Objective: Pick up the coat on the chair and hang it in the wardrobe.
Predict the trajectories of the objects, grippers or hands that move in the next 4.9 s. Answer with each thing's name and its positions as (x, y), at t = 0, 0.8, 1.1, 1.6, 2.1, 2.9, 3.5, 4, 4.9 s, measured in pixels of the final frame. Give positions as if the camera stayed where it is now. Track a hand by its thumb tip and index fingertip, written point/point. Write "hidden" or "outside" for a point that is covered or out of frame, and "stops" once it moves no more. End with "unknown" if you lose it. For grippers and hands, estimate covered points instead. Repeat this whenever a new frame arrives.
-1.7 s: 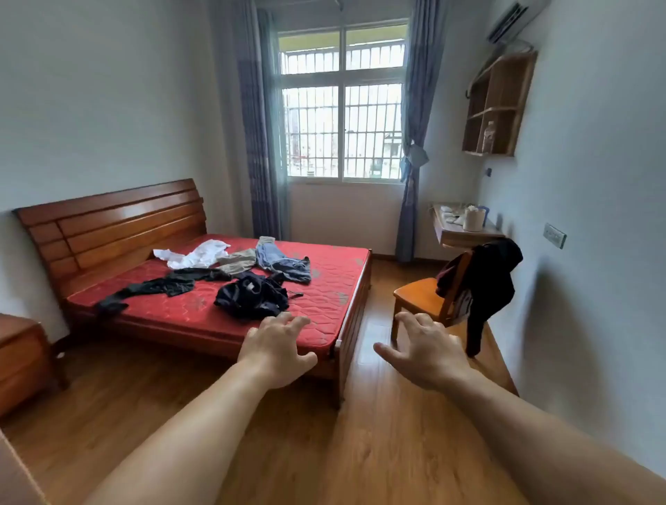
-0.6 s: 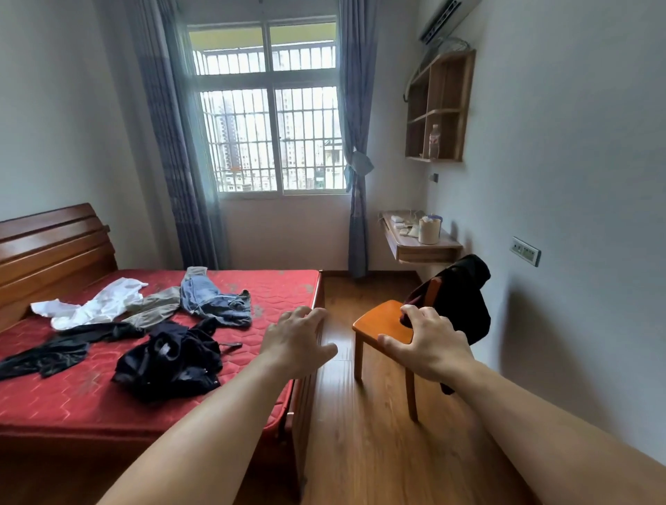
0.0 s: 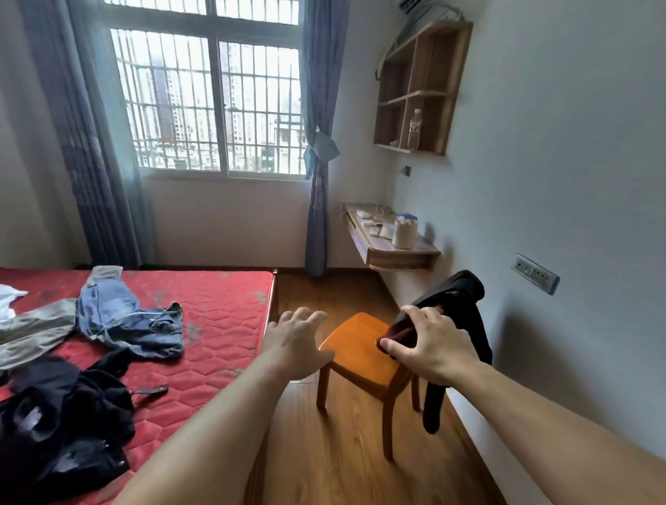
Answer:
maroon coat with black lining: (450, 312) (450, 312) (450, 312) (450, 312) (450, 312) (426, 322) (428, 289) (405, 272) (376, 240)
left hand: (334, 350)/(328, 311) (346, 264)/(344, 249) (347, 249)/(348, 236) (387, 232)/(395, 222) (454, 247)/(470, 243) (451, 293)/(472, 296) (459, 258)/(465, 261) (413, 237)/(414, 232) (411, 225)/(410, 226)
right hand: (381, 336)/(403, 302) (363, 249)/(372, 243) (360, 234)/(369, 230) (396, 215)/(411, 213) (465, 237)/(486, 245) (453, 299)/(451, 300) (447, 250)/(455, 248) (432, 251)/(434, 261) (384, 184)/(388, 189)

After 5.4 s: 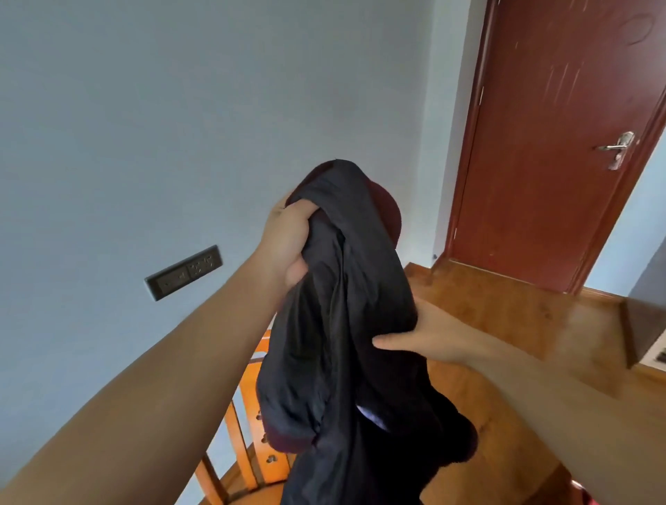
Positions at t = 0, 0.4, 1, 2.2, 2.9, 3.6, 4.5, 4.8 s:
maroon coat with black lining: (349, 349) (307, 351) (351, 319) (517, 327) outside outside (651, 183) outside
left hand: (327, 201)/(336, 187) (258, 219)/(275, 213) (311, 243)/(315, 180) (505, 224)/(491, 220) outside outside (639, 119)/(630, 123) (665, 75)/(654, 83)
right hand: (369, 343)/(367, 302) (322, 357)/(334, 342) (351, 198)/(359, 182) (628, 153)/(645, 150) outside outside outside outside

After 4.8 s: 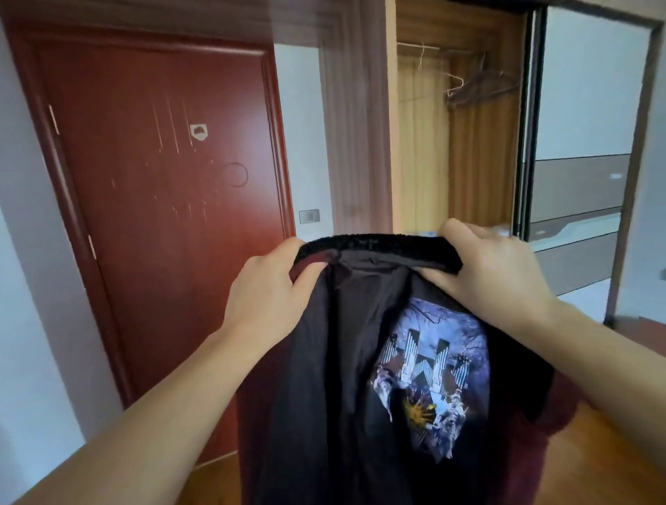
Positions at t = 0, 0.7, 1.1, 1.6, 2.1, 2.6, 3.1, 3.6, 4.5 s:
maroon coat with black lining: (390, 375) (385, 256) (417, 218) (462, 189) (446, 166) (434, 150) (431, 140) (428, 139) (403, 160)
pink wire hanger: (429, 78) (429, 78) (429, 78) (429, 78) (429, 78) (429, 78) (429, 78) (428, 72) (419, 133)
left hand: (323, 253)/(309, 261) (359, 216)/(353, 227) (388, 178)/(391, 192) (446, 151)/(447, 159) (442, 133)/(443, 133) (437, 140)/(431, 123) (431, 127)/(424, 117) (426, 133)/(423, 119) (401, 149)/(394, 137)
right hand: (414, 264)/(449, 247) (417, 192)/(420, 196) (432, 176)/(434, 174) (466, 152)/(464, 152) (447, 125)/(443, 127) (436, 108)/(432, 107) (450, 80)/(455, 74) (444, 74)/(445, 80) (413, 121)/(424, 124)

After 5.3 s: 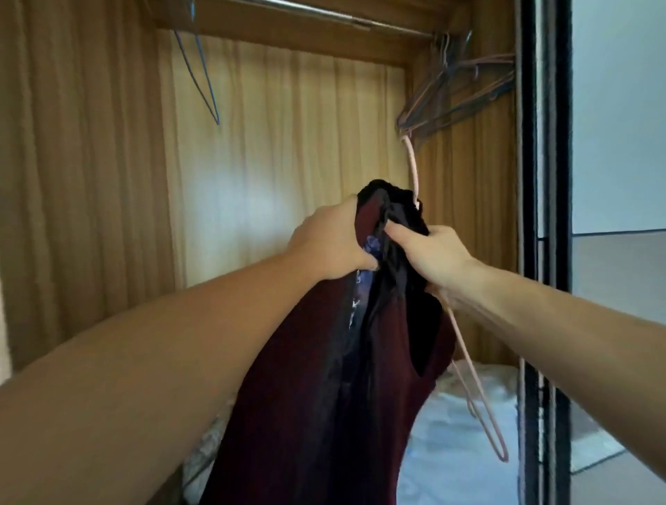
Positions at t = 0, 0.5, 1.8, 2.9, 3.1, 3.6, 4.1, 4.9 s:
maroon coat with black lining: (343, 364) outside outside outside outside outside outside outside
pink wire hanger: (442, 297) outside outside outside outside outside hidden outside
left hand: (380, 269)/(368, 215) (412, 383)/(421, 373) outside outside outside outside outside outside/(447, 500)
right hand: (378, 220)/(381, 240) (598, 356)/(620, 382) outside outside outside outside outside outside

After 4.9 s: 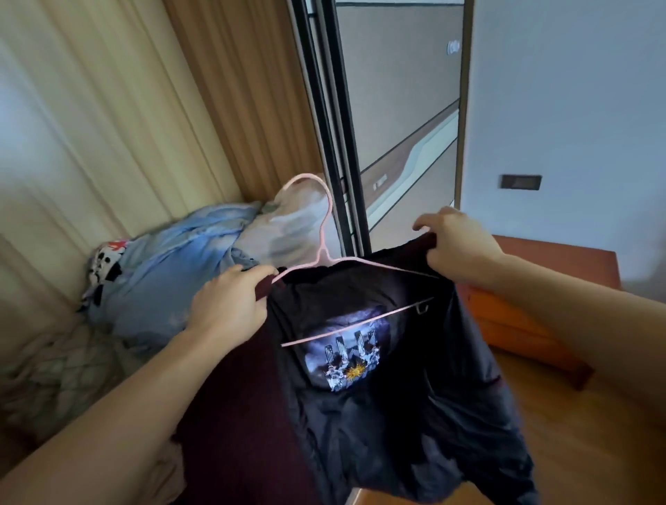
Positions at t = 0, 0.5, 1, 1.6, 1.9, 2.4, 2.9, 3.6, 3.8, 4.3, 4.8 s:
maroon coat with black lining: (354, 390) (290, 337) (286, 344) (480, 259) (499, 256) (513, 202) (328, 105) outside outside outside outside
pink wire hanger: (333, 281) (309, 225) (311, 238) (371, 217) (371, 180) (327, 99) outside outside outside outside outside
left hand: (271, 290)/(279, 269) (237, 239)/(237, 210) (250, 248)/(257, 213) (279, 185)/(290, 153) (280, 215)/(272, 170) (352, 103)/(348, 114) (248, 29)/(249, 30) unknown
right hand: (436, 250)/(411, 229) (402, 223)/(385, 191) (388, 255)/(402, 264) (486, 260)/(486, 253) (505, 183)/(505, 200) (411, 145)/(444, 160) (313, 144)/(298, 143) outside outside outside outside

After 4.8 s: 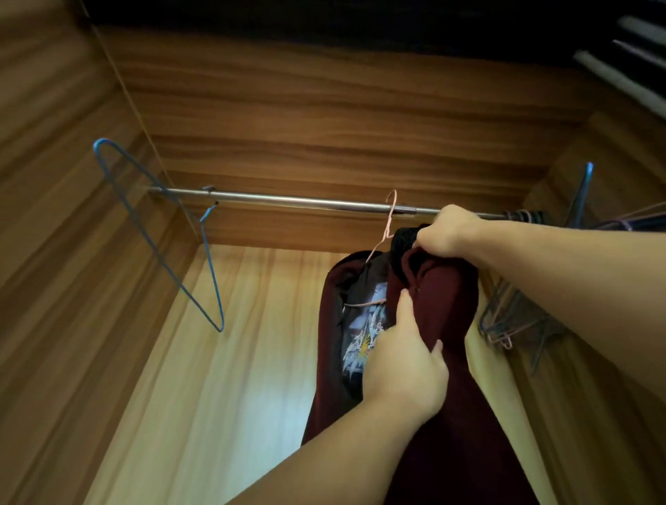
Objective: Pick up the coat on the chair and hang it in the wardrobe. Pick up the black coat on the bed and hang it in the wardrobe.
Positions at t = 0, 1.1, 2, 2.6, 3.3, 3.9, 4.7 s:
maroon coat with black lining: (411, 364) (456, 490) hidden hidden hidden hidden hidden
pink wire hanger: (382, 245) (357, 251) hidden hidden hidden hidden hidden
left hand: (439, 333)/(403, 277) outside/(440, 389) unknown
right hand: (412, 238)/(429, 239) (424, 301)/(474, 251) unknown

